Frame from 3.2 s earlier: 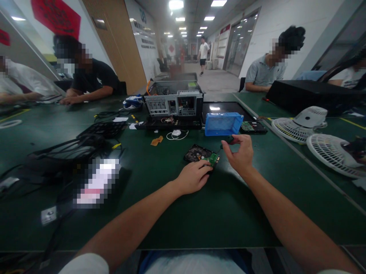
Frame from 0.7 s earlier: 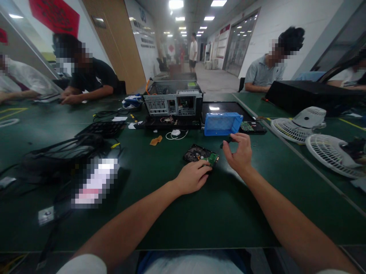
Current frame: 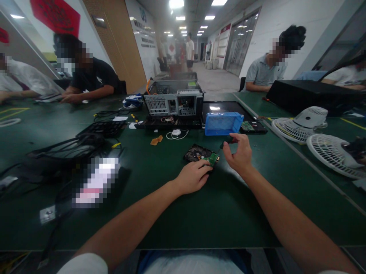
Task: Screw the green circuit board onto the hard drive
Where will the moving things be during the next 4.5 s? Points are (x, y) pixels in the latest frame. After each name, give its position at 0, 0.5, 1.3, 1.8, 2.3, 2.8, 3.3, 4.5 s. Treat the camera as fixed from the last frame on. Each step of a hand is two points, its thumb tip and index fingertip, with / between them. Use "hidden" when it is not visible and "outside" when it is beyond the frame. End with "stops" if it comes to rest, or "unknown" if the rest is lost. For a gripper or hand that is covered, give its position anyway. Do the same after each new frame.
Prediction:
dark green-handled screwdriver: (225, 142) (226, 141) (226, 141) (225, 142) (225, 140) (226, 141) (271, 143) (230, 152)
left hand: (207, 176)/(213, 169) (208, 176)/(213, 170) (207, 175)/(213, 170) (207, 176)/(213, 169) (207, 175)/(213, 169) (207, 176)/(213, 169) (207, 176)/(213, 169) (206, 170)/(206, 164)
right hand: (226, 144)/(230, 135) (225, 143)/(233, 135) (225, 143)/(231, 134) (225, 144)/(231, 135) (225, 143)/(233, 130) (225, 143)/(232, 131) (265, 144)/(268, 143) (226, 153)/(226, 154)

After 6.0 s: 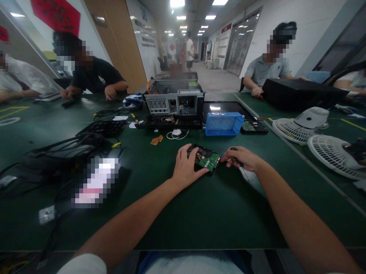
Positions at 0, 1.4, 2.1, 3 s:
dark green-handled screwdriver: (233, 154) (227, 148) stops
left hand: (206, 169)/(199, 148) (207, 176)/(213, 164) stops
right hand: (224, 154)/(227, 156) (235, 136)/(231, 140) (229, 139)/(226, 143) (229, 138)/(227, 142)

